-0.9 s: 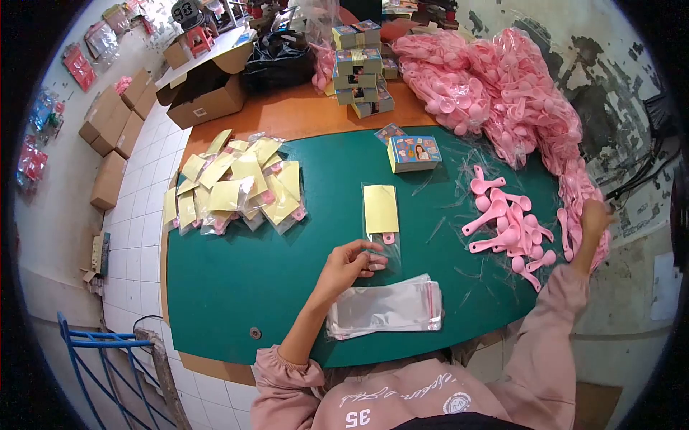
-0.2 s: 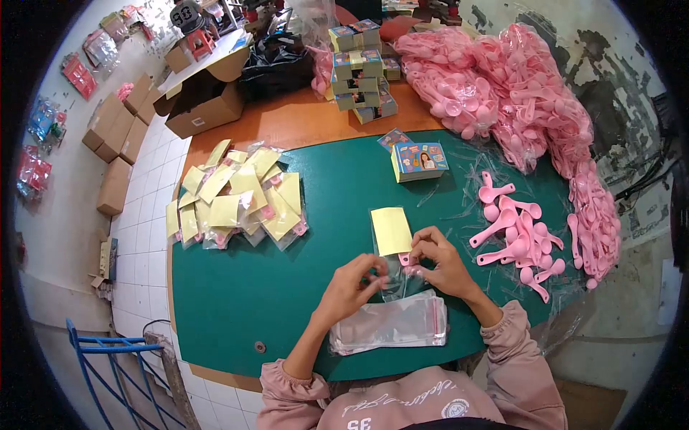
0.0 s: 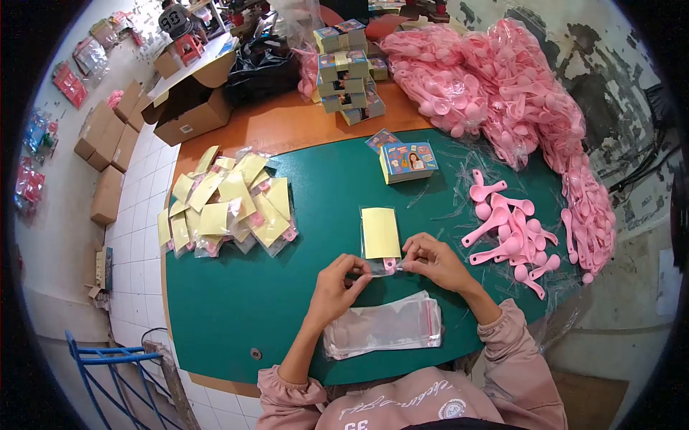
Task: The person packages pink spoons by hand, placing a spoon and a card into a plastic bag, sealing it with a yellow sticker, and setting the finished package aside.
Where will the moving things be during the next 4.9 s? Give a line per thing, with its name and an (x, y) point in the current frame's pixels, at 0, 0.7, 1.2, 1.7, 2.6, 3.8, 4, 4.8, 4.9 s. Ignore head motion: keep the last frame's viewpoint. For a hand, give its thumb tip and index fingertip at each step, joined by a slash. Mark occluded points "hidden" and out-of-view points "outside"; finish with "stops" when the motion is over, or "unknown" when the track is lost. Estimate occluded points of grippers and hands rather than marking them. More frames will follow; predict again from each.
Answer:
clear packet with yellow-backed card and pink spoon: (380, 239) (375, 237) (376, 235) (360, 235) (256, 232) stops
clear plastic bag: (383, 326) (383, 326) (383, 326) (383, 326) (393, 322) (382, 302) (382, 294) (382, 286) (385, 286)
pink plastic spoon: (487, 190) (487, 190) (487, 190) (487, 190) (483, 188) (480, 197) (479, 187) (422, 262) (416, 268)
left hand: (369, 277)/(367, 270) (362, 267)/(361, 268) (363, 262)/(358, 265) (339, 259)/(332, 236) (404, 304)/(402, 288) (391, 290)/(394, 290) (390, 285)/(393, 284) (388, 279)/(392, 269) (391, 278)/(394, 266)
right hand: (406, 270)/(408, 260) (394, 268)/(395, 262) (394, 258)/(400, 254) (420, 248)/(417, 235) (503, 195)/(500, 184) (497, 202)/(496, 191) (500, 197)/(497, 187) (445, 247)/(451, 239) (438, 251)/(445, 243)

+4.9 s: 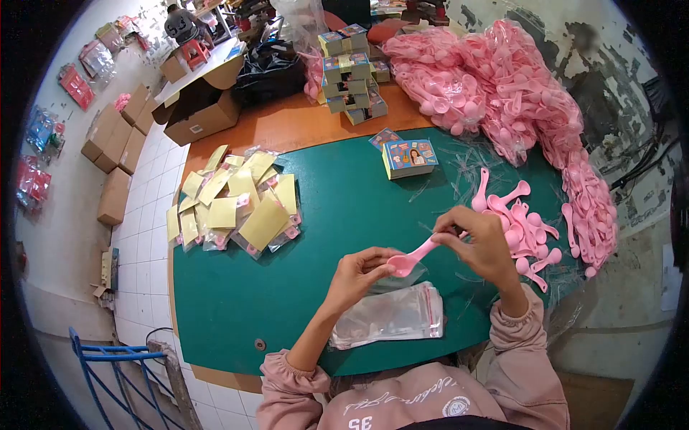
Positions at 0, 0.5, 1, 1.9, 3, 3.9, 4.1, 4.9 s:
clear plastic bag: (388, 274) (393, 269) (379, 280) (373, 247) (401, 268) (392, 258) (397, 267) (375, 223)
pink plastic spoon: (417, 255) (399, 264) (376, 295) (366, 260) (398, 284) (380, 275) (387, 283) hidden
printed card with yellow back: (410, 154) (410, 154) (410, 154) (401, 174) (405, 259) (387, 253) (394, 261) (370, 211)
left hand: (393, 267)/(396, 255) (388, 264)/(396, 266) (361, 232)/(378, 214) (363, 221)/(382, 217) (396, 272)/(396, 232) (369, 266)/(371, 258) (375, 275)/(377, 257) (356, 238)/(385, 254)
right hand: (438, 237)/(444, 229) (421, 242)/(424, 231) (490, 198)/(482, 195) (438, 173)/(432, 163) (431, 247)/(429, 241) (438, 232)/(428, 224) (421, 263)/(412, 250) (396, 257)/(385, 235)

